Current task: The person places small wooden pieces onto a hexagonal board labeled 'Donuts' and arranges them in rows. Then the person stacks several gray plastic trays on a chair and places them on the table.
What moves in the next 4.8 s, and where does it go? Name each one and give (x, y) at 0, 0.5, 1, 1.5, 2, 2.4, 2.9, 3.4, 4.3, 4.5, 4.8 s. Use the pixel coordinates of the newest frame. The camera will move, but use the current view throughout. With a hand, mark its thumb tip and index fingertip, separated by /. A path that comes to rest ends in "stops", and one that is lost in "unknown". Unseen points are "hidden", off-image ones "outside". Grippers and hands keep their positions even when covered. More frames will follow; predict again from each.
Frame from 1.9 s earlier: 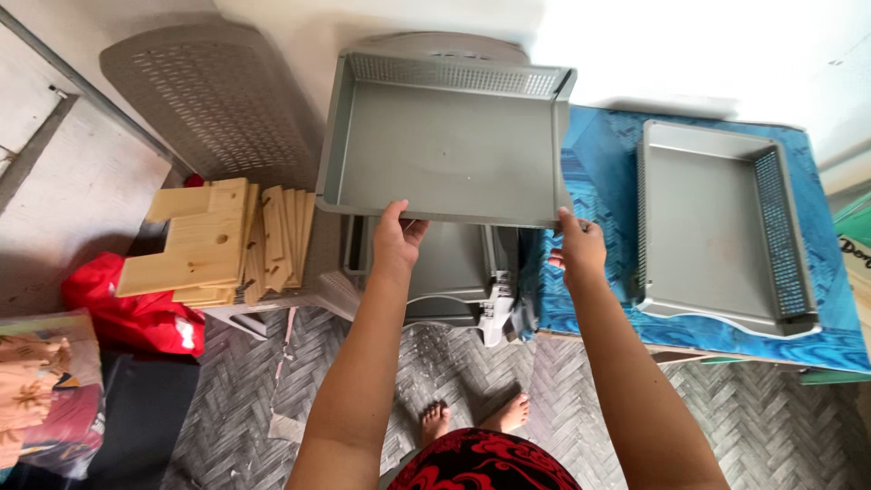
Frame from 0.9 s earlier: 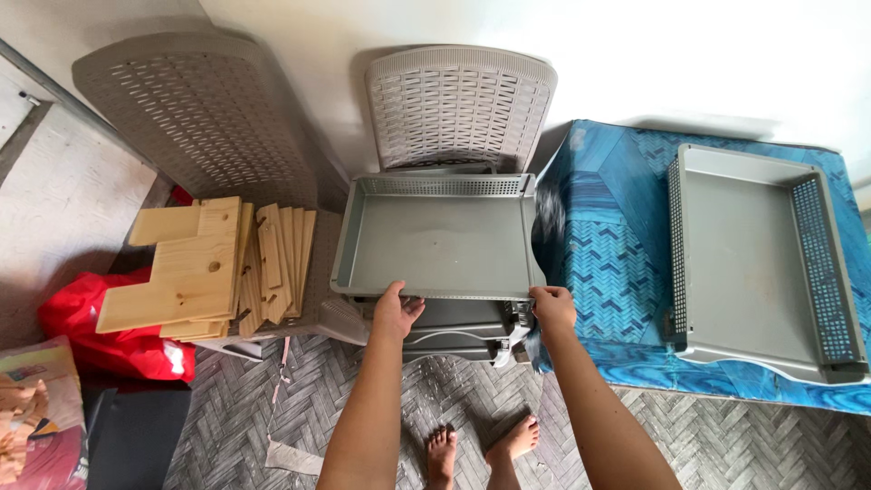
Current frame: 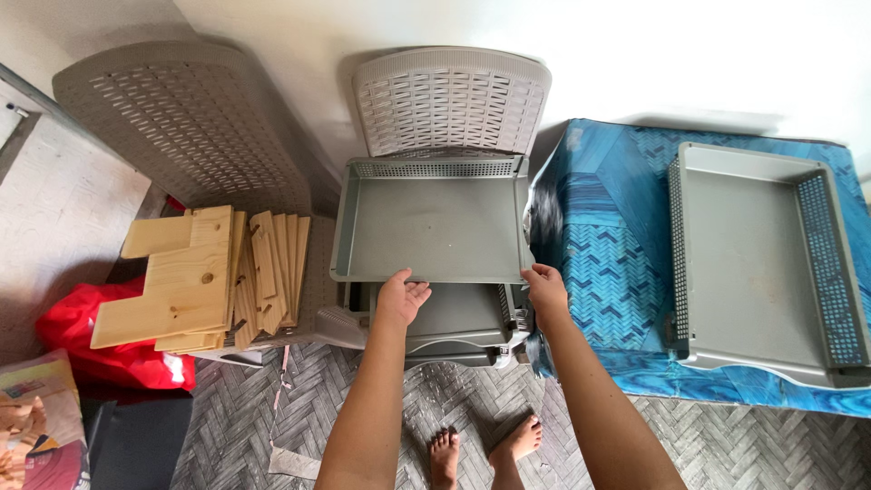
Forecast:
gray plastic tray: (433, 223) (343, 227) stops
gray plastic tray: (759, 261) (759, 261) (759, 261) (730, 285) (714, 288) (707, 285) (654, 242) (525, 230) (441, 233) stops
left hand: (407, 269)/(411, 274) (441, 252)/(445, 252) (580, 252)/(577, 247) (669, 290)/(662, 291) (663, 311)/(652, 298) (642, 303)/(634, 281) (585, 278)/(572, 255) (450, 286)/(437, 260) (360, 303)/(353, 281) (356, 307)/(355, 283) (355, 309)/(356, 284)
right hand: (523, 271)/(531, 267) (572, 283)/(585, 274) (747, 342)/(756, 336) (829, 385)/(862, 375) (815, 392)/(844, 389) (813, 392)/(817, 385) (762, 347)/(766, 346) (626, 323)/(633, 320) (521, 289)/(530, 288) stops

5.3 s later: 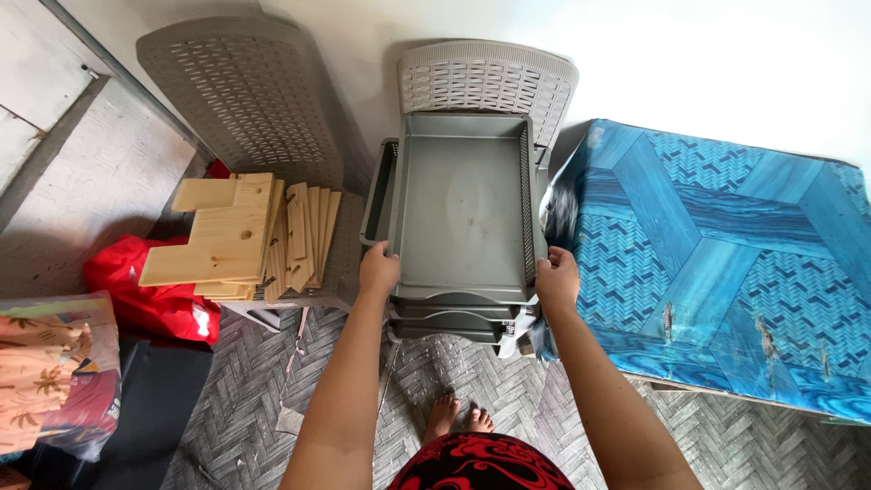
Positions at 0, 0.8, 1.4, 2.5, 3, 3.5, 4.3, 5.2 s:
left hand: (394, 257)/(385, 243) (444, 247)/(442, 249) (386, 288)/(397, 283) (88, 427)/(110, 414) (102, 361)/(121, 355) (187, 268)/(200, 262) (269, 271)/(273, 271) (293, 273)/(297, 275)
right hand: (541, 258)/(553, 250) (578, 251)/(576, 257) (551, 261)/(537, 273) (241, 357)/(242, 358) (248, 299)/(244, 292) (282, 237)/(273, 232) (313, 267)/(317, 259) (309, 271)/(313, 267)

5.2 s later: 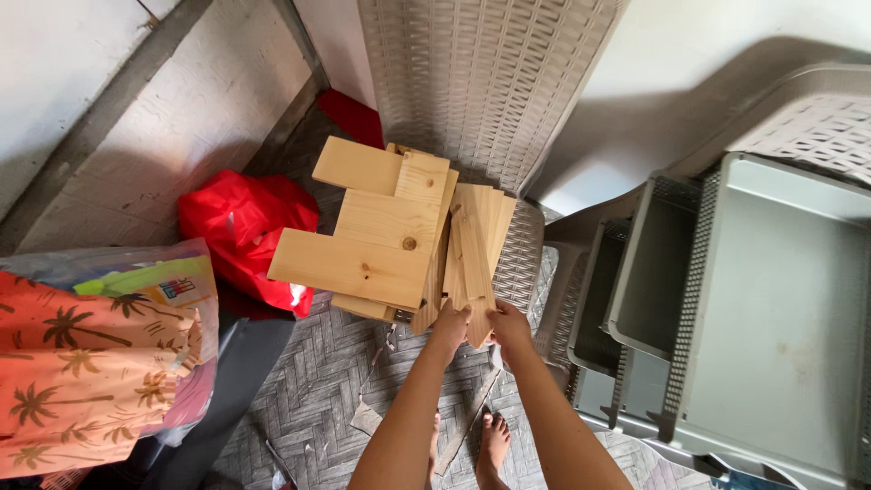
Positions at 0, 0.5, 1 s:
narrow wooden slat piece: (471, 261) (502, 244) (605, 231)
left hand: (469, 307)/(460, 302) (498, 307)/(496, 298) (597, 323)/(597, 304)
right hand: (489, 309)/(486, 300) (528, 312)/(519, 298) (637, 361)/(621, 336)

